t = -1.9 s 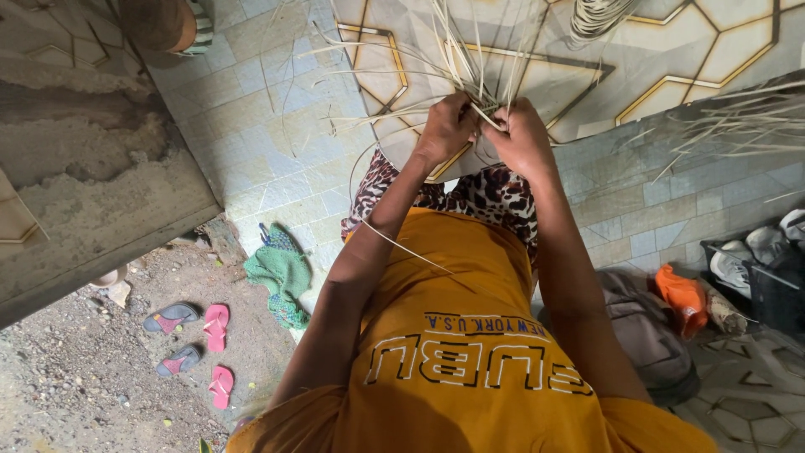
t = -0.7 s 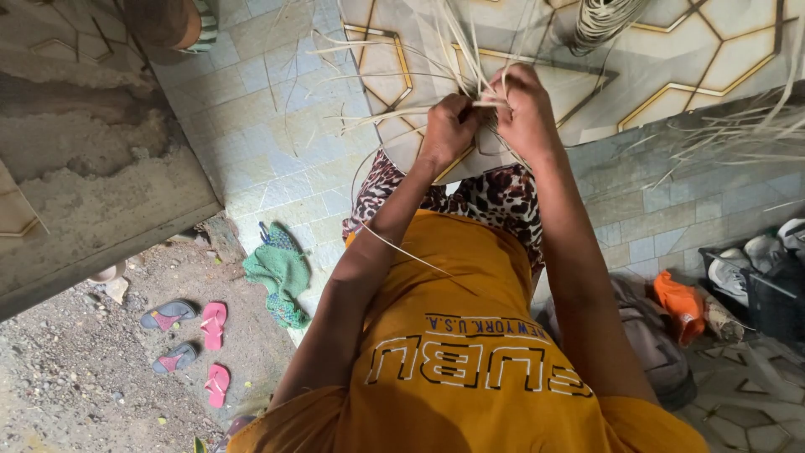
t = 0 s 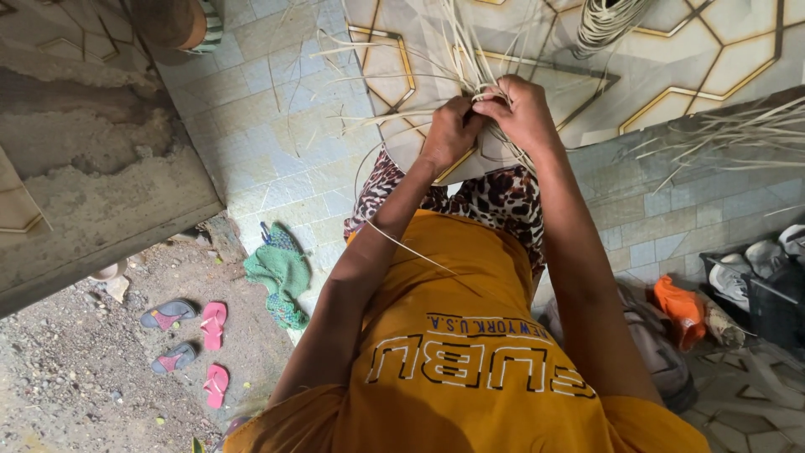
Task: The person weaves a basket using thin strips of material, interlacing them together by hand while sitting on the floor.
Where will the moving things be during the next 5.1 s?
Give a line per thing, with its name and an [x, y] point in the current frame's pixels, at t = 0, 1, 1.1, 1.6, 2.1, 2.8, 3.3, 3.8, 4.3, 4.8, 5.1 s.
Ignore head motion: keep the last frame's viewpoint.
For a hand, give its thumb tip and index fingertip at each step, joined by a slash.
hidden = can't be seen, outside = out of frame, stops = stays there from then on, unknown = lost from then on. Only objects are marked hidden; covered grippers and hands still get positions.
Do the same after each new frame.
bundle of pale weaving strips: [484, 97] [492, 108] [492, 110] [494, 112] [492, 108] [490, 99] [487, 95] [492, 99] [496, 108] stops
right hand: [475, 107]/[491, 102] [493, 129]/[500, 126] [494, 127]/[501, 127] [500, 128]/[504, 121] [502, 119]/[505, 119] [486, 108]/[486, 112] [481, 99]/[483, 89] [489, 111]/[497, 110] [491, 130]/[505, 132] [494, 123]/[509, 128] [502, 122]/[514, 121]

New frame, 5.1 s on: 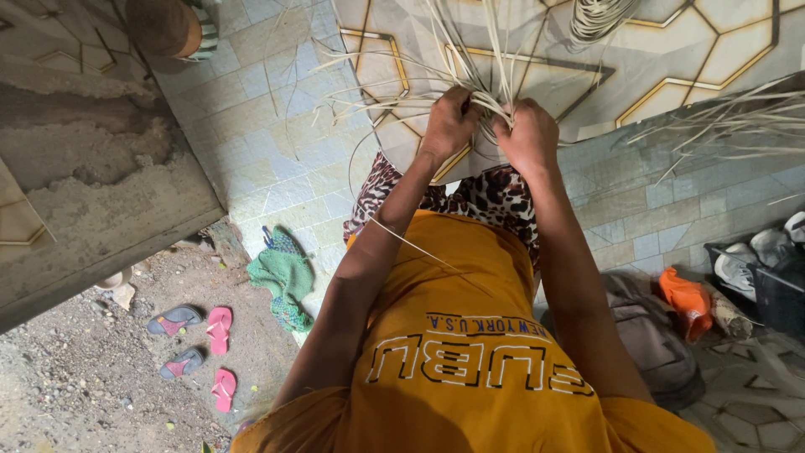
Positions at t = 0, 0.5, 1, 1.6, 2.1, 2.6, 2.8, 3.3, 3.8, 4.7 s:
right hand: [494, 118]/[506, 116] [487, 118]/[501, 125] [488, 109]/[490, 107] [475, 96]/[468, 85] [495, 120]/[500, 113] [493, 116]/[510, 110] [493, 116]/[509, 112] [486, 119]/[503, 123] [494, 119]/[495, 126] [488, 100]/[489, 93]

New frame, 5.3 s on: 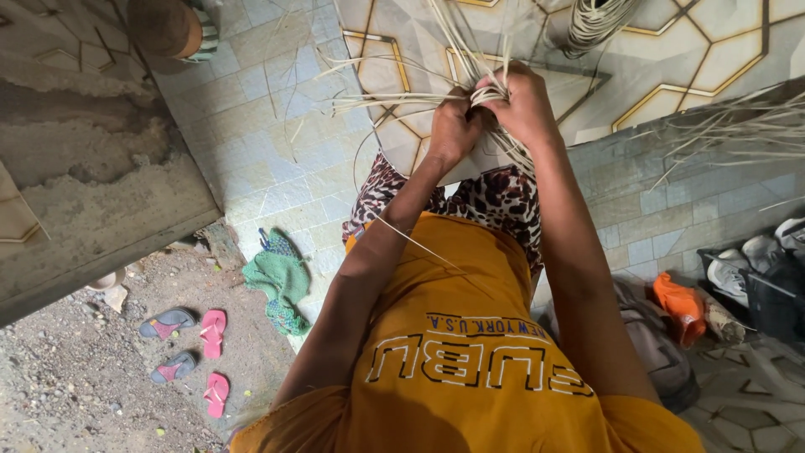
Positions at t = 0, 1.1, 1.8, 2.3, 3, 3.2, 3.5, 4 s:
bundle of pale weaving strips: [487, 94] [497, 111] [501, 111] [497, 109] [496, 112] [496, 107] [496, 103] [487, 95]
left hand: [478, 112]/[476, 118] [483, 117]/[481, 109] [485, 111]/[484, 103] [481, 118]/[482, 106] [483, 117]/[481, 107] [488, 116]/[484, 107] [489, 116]/[484, 108] [484, 114]/[477, 114]
right hand: [482, 101]/[482, 88] [496, 122]/[500, 138] [509, 127]/[517, 121] [502, 121]/[518, 114] [492, 128]/[504, 135] [495, 115]/[500, 116] [492, 112]/[493, 113] [487, 98]/[483, 80]

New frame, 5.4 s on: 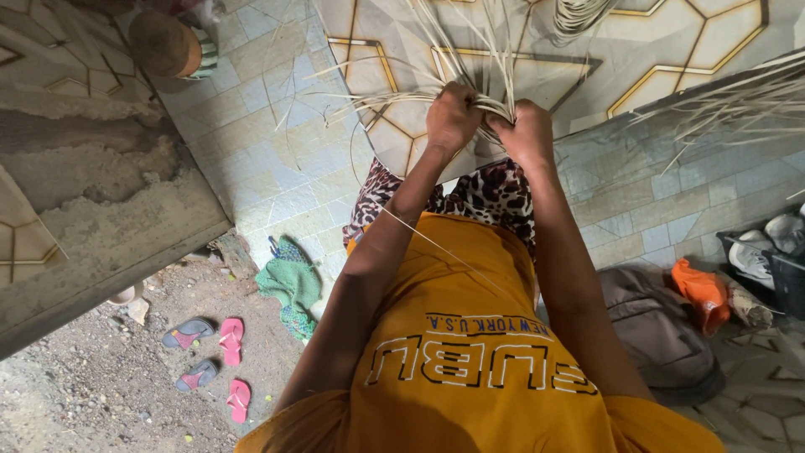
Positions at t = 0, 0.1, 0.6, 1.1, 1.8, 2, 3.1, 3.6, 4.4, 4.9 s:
left hand: [471, 112]/[477, 106] [471, 113]/[475, 106] [472, 112]/[475, 107] [484, 111]/[478, 110] [483, 108]/[481, 104] [484, 111]/[482, 104] [484, 117]/[480, 109] [482, 111]/[483, 102] [467, 85]/[480, 91] outside/[321, 33]
right hand: [487, 119]/[503, 124] [487, 119]/[504, 125] [489, 125]/[497, 133] [495, 107]/[499, 107] [489, 133]/[502, 99] [490, 129]/[500, 110] [470, 148]/[522, 103] [478, 140]/[504, 121] [495, 130]/[498, 128] [511, 131]/[513, 125]

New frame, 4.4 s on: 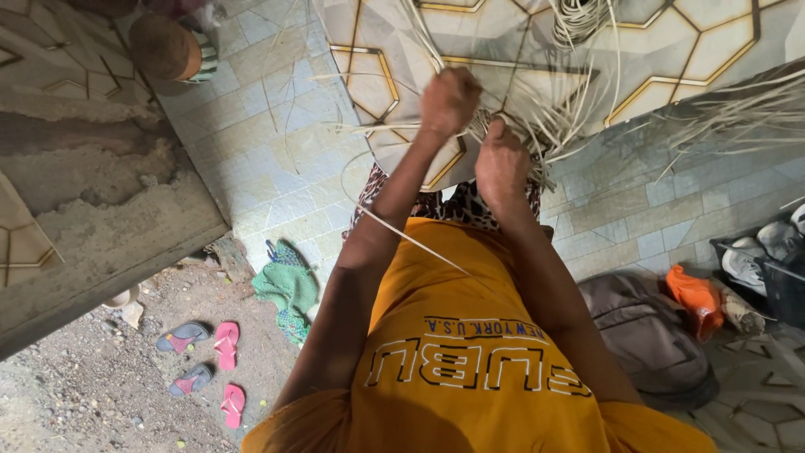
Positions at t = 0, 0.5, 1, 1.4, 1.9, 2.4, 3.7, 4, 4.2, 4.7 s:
bundle of pale weaving strips: [485, 121] [498, 119] [477, 117] [486, 114] [473, 112] [472, 124] [488, 130] [476, 110] [465, 98] [472, 90]
left hand: [466, 91]/[478, 97] [325, 2]/[323, 38] [494, 115]/[483, 104] [509, 81]/[505, 102] [446, 48]/[465, 70] [462, 69]/[474, 100] unknown
right hand: [492, 135]/[496, 133] [509, 136]/[511, 131] [493, 132]/[504, 118] [497, 132]/[507, 121] [522, 172]/[521, 168] [489, 136]/[493, 121] [488, 169]/[502, 166] [467, 125]/[485, 126] [453, 112]/[474, 119] [461, 107]/[476, 110]

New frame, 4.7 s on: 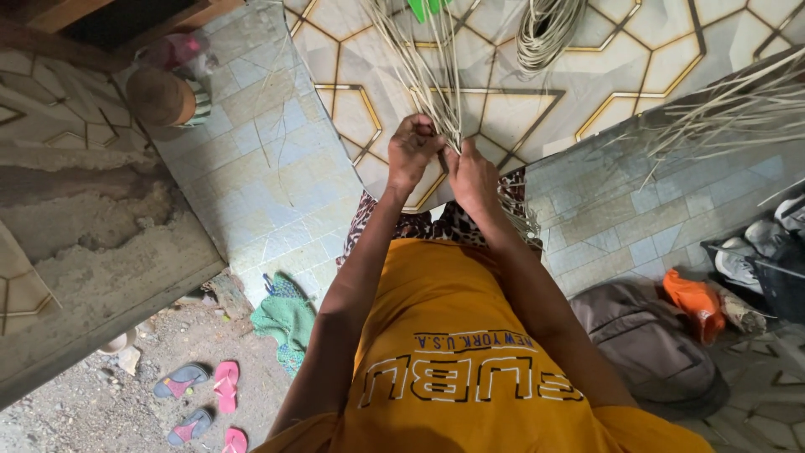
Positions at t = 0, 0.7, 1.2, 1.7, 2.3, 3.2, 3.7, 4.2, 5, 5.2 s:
single pale strip: hidden hidden hidden hidden [540, 55] [490, 139] [484, 174] [465, 184] [548, 185] [574, 165]
left hand: [445, 137]/[433, 124] [451, 133]/[439, 144] [449, 130]/[436, 143] [452, 132]/[435, 140] [451, 140]/[429, 122] [477, 166]/[484, 149] [487, 204]/[491, 194] [458, 212]/[460, 210] [398, 230]/[395, 233] [432, 218]/[439, 198]
right hand: [445, 152]/[459, 153] [443, 153]/[462, 149] [459, 172]/[475, 165] [500, 228]/[524, 202] [531, 55]/[535, 50] [481, 168]/[476, 159] [484, 200]/[495, 203] [480, 202]/[475, 207] [545, 180]/[542, 173] [569, 159]/[556, 145]

